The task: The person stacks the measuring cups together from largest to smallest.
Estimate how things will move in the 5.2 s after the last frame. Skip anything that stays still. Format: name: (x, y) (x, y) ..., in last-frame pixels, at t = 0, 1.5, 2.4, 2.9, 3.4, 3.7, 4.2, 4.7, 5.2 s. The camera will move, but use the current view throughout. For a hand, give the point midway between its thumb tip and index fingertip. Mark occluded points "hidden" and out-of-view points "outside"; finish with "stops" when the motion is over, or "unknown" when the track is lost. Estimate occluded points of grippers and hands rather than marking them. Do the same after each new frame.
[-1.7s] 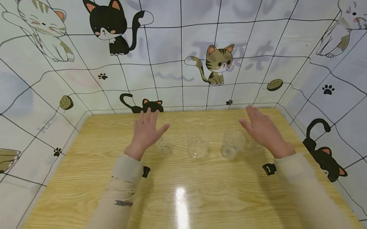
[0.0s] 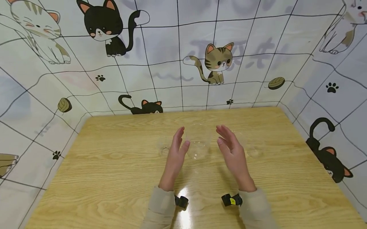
large clear measuring cup: (198, 141) (198, 141) (197, 142) (196, 143) (196, 144) (196, 145) (196, 147) (197, 150) (198, 154)
left hand: (188, 134) (192, 143) (194, 145) (194, 146) (194, 147) (195, 148) (196, 150) (197, 152) (198, 154)
right hand: (223, 133) (209, 140) (207, 144) (207, 145) (206, 146) (206, 146) (208, 147) stops

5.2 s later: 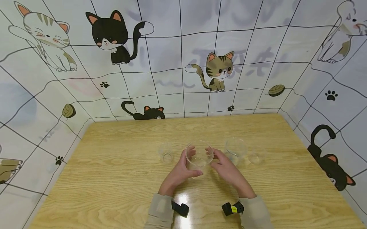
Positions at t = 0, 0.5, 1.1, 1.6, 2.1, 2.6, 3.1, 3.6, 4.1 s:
right hand: (210, 155) (209, 155) (212, 152) (220, 147) (244, 139) (247, 137) (242, 138) (238, 139) (233, 141)

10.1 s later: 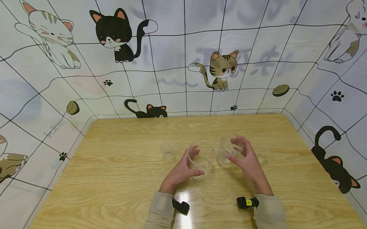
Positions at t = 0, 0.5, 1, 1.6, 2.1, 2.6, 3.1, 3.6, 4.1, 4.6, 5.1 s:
medium clear measuring cup: (230, 150) (232, 147) (234, 144) (235, 144) (233, 144) (228, 144) (221, 146) (218, 146) (216, 145) (213, 146) (208, 150)
right hand: (235, 145) (237, 143) (239, 141) (239, 143) (238, 143) (233, 143) (225, 145) (222, 145) (220, 146) (218, 147) (213, 149)

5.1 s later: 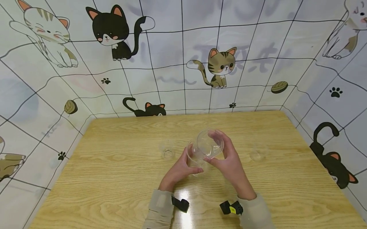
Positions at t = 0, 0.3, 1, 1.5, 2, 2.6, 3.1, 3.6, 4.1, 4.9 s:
medium clear measuring cup: (208, 146) (207, 146) (204, 149) (203, 149) (202, 150) stops
right hand: (212, 145) (212, 145) (208, 148) (207, 148) (205, 150) stops

